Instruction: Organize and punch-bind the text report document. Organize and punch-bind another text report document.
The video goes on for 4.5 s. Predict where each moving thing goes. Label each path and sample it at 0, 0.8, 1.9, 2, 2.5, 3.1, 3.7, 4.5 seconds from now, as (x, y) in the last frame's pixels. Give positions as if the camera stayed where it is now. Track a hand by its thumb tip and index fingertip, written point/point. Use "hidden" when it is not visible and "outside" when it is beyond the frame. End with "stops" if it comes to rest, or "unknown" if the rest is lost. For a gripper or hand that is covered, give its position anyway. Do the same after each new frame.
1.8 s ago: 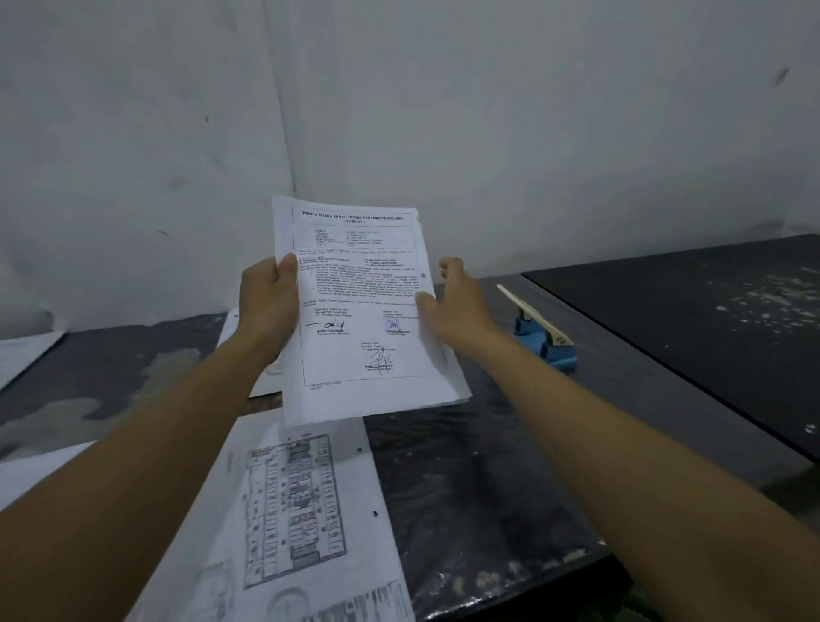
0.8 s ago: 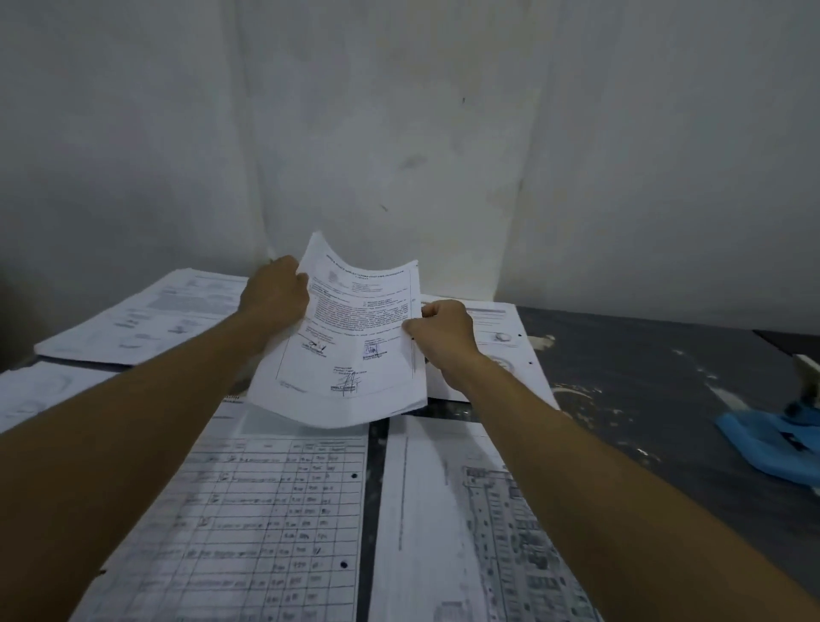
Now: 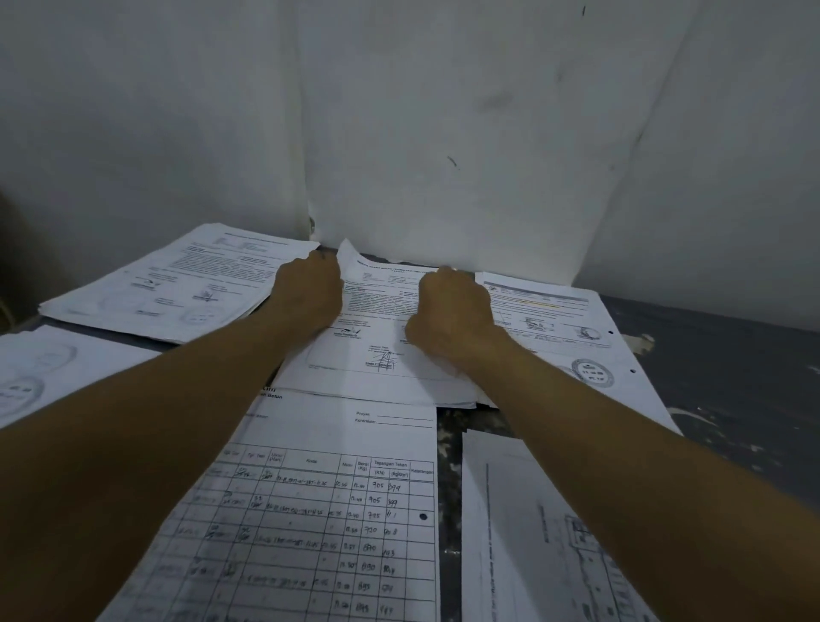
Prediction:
text report stack with faint seals: (186, 282) (214, 283) (222, 276) (223, 274) (212, 243) (213, 264) (216, 278) (216, 273)
left hand: (338, 277)/(325, 259) (192, 281)/(164, 263) (201, 245)/(173, 238) (189, 230)/(173, 243) (153, 186)/(153, 215) (168, 211)/(166, 234) (172, 242)/(168, 240) (173, 235)/(167, 236)
right hand: (420, 318)/(431, 311) (277, 272)/(290, 272) (270, 279)/(285, 275) (270, 279)/(285, 275) (270, 272)/(286, 263) (261, 286)/(283, 269) (256, 286)/(278, 242) (262, 263)/(290, 236)

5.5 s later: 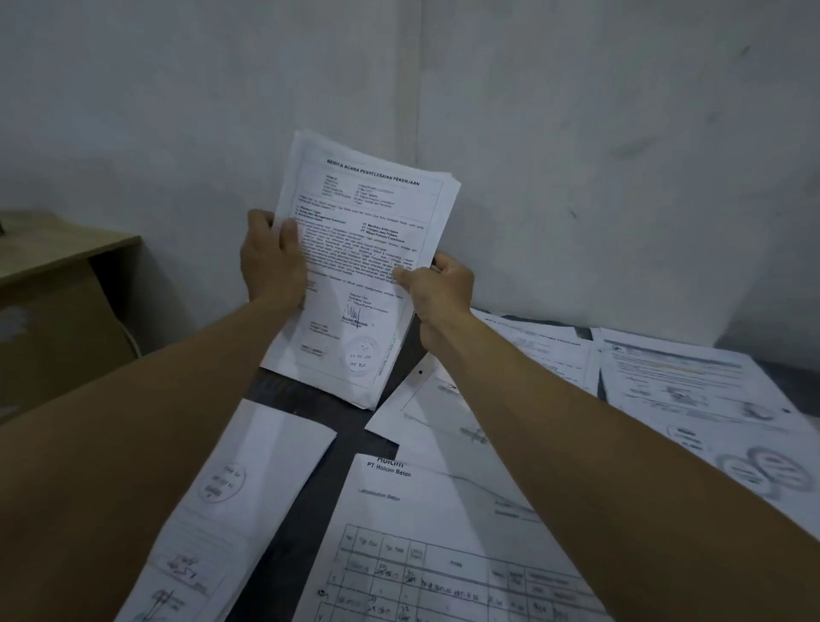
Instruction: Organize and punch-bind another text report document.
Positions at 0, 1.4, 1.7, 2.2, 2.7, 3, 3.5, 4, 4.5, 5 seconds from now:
text report stack with faint seals: (359, 267) outside outside outside outside outside outside outside outside outside
left hand: (287, 219)/(279, 229) outside outside outside outside outside outside outside outside outside
right hand: (390, 273)/(402, 251) outside outside outside outside outside outside unknown

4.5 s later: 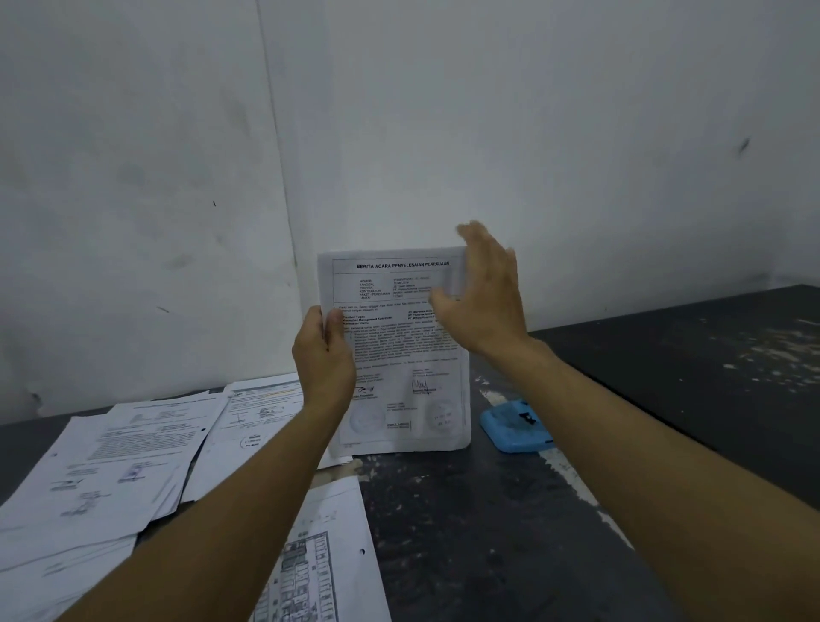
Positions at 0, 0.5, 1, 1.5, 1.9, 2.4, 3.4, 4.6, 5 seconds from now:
text report stack with faint seals: (397, 350) (386, 340) (393, 337) (412, 372) (440, 422) (473, 441) (494, 442) (485, 447) (482, 444)
blue hole punch with cream lever: (519, 422) (519, 422) (519, 422) (519, 422) (519, 422) (588, 421) (583, 420) (567, 405) (565, 408)
left hand: (331, 307)/(340, 327) (309, 296)/(319, 314) (326, 294)/(334, 314) (344, 334)/(352, 353) (376, 383)/(378, 396) (411, 404)/(406, 415) (429, 409)/(427, 418) stops
right hand: (435, 290)/(462, 229) (439, 329)/(443, 319) (435, 319)/(438, 313) (470, 350)/(477, 342) (514, 343)/(503, 337) (508, 350)/(509, 359) (512, 353)/(514, 358) (494, 390)/(491, 389) (490, 393)/(491, 382)

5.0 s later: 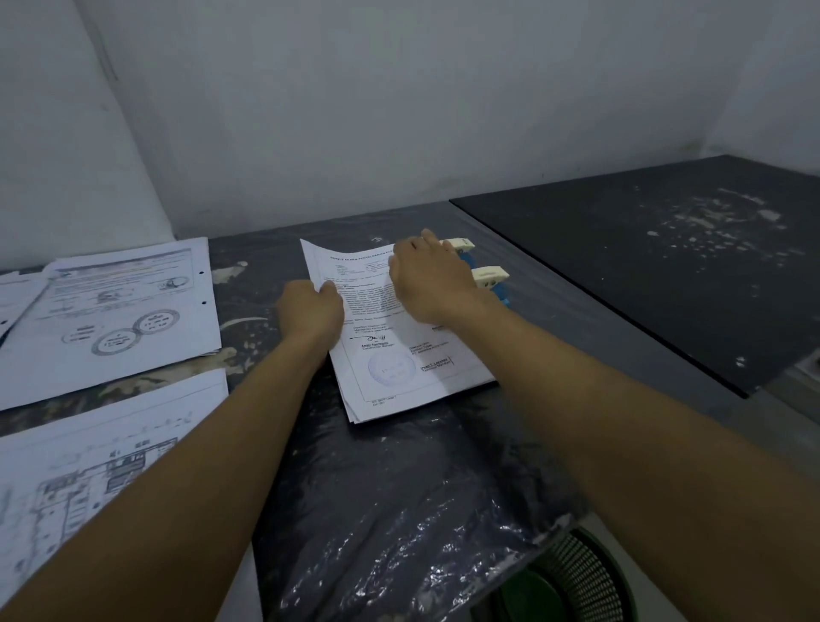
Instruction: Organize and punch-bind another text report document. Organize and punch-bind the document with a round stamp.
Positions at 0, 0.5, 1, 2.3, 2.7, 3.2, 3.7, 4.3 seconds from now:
text report stack with faint seals: (391, 323) (406, 318) (341, 308) outside outside outside outside outside
blue hole punch with cream lever: (482, 278) (480, 289) (443, 298) hidden hidden hidden hidden hidden
left hand: (325, 281)/(328, 300) (325, 281)/(328, 296) (253, 252)/(254, 268) outside outside outside outside outside
right hand: (398, 264)/(402, 252) (424, 204)/(439, 230) (413, 221)/(404, 204) outside outside outside outside outside

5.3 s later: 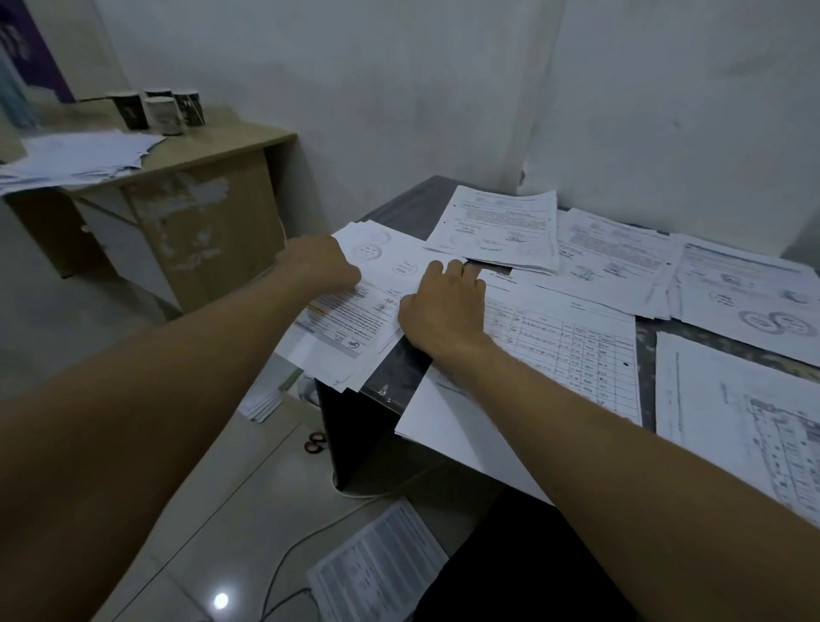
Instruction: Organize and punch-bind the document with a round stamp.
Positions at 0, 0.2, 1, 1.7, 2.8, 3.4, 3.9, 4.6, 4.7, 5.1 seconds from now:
document stack with round stamps and orange highlight: (359, 305) (362, 304) (363, 303) (355, 288) (376, 219) (553, 91) outside outside outside outside
left hand: (351, 271)/(331, 267) (351, 274)/(328, 262) (357, 279)/(314, 257) (334, 274)/(312, 262) (349, 202)/(340, 188) (511, 61)/(501, 47) outside outside outside outside
right hand: (418, 291)/(432, 281) (419, 291)/(427, 288) (420, 292)/(428, 287) (409, 294)/(432, 273) (437, 229)/(438, 233) (693, 55)/(690, 48) outside outside outside outside

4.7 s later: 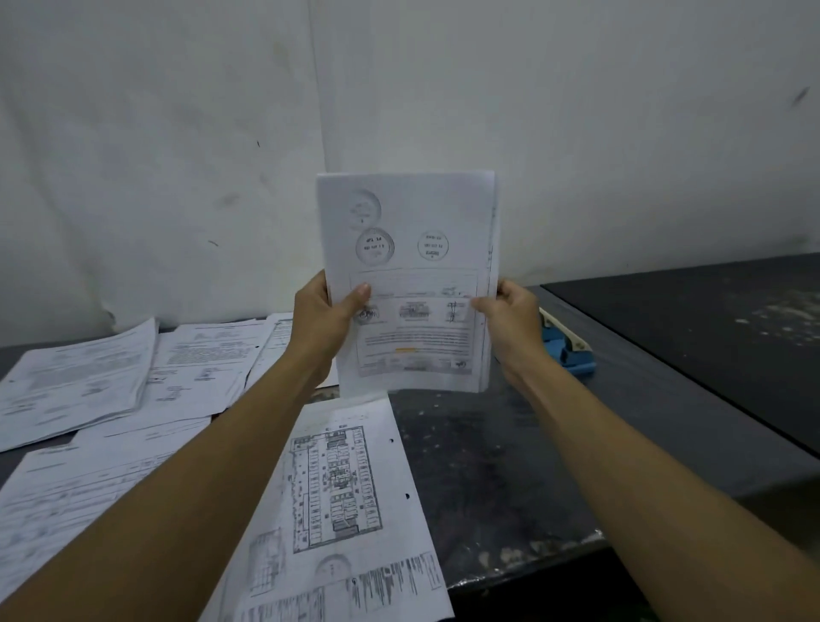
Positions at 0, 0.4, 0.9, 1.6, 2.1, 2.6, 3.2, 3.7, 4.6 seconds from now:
document stack with round stamps and orange highlight: (410, 282) (423, 297) (422, 294) (423, 305) (427, 300) (437, 290) (449, 322) (458, 352) (507, 364)
blue hole punch with cream lever: (566, 346) (566, 346) (566, 346) (566, 346) (566, 346) (566, 346) (566, 346) (566, 346) (587, 339)
left hand: (367, 283)/(359, 272) (391, 291)/(380, 280) (387, 285)/(378, 277) (393, 298)/(381, 285) (387, 286)/(381, 275) (391, 260)/(389, 260) (390, 278)/(399, 289) (409, 314)/(410, 325) (455, 331)/(443, 339)
right hand: (474, 304)/(471, 291) (476, 307)/(472, 301) (490, 292)/(472, 300) (475, 305)/(472, 294) (487, 294)/(479, 288) (501, 277)/(490, 274) (518, 279)/(518, 278) (547, 269)/(535, 265) (532, 291)/(528, 309)

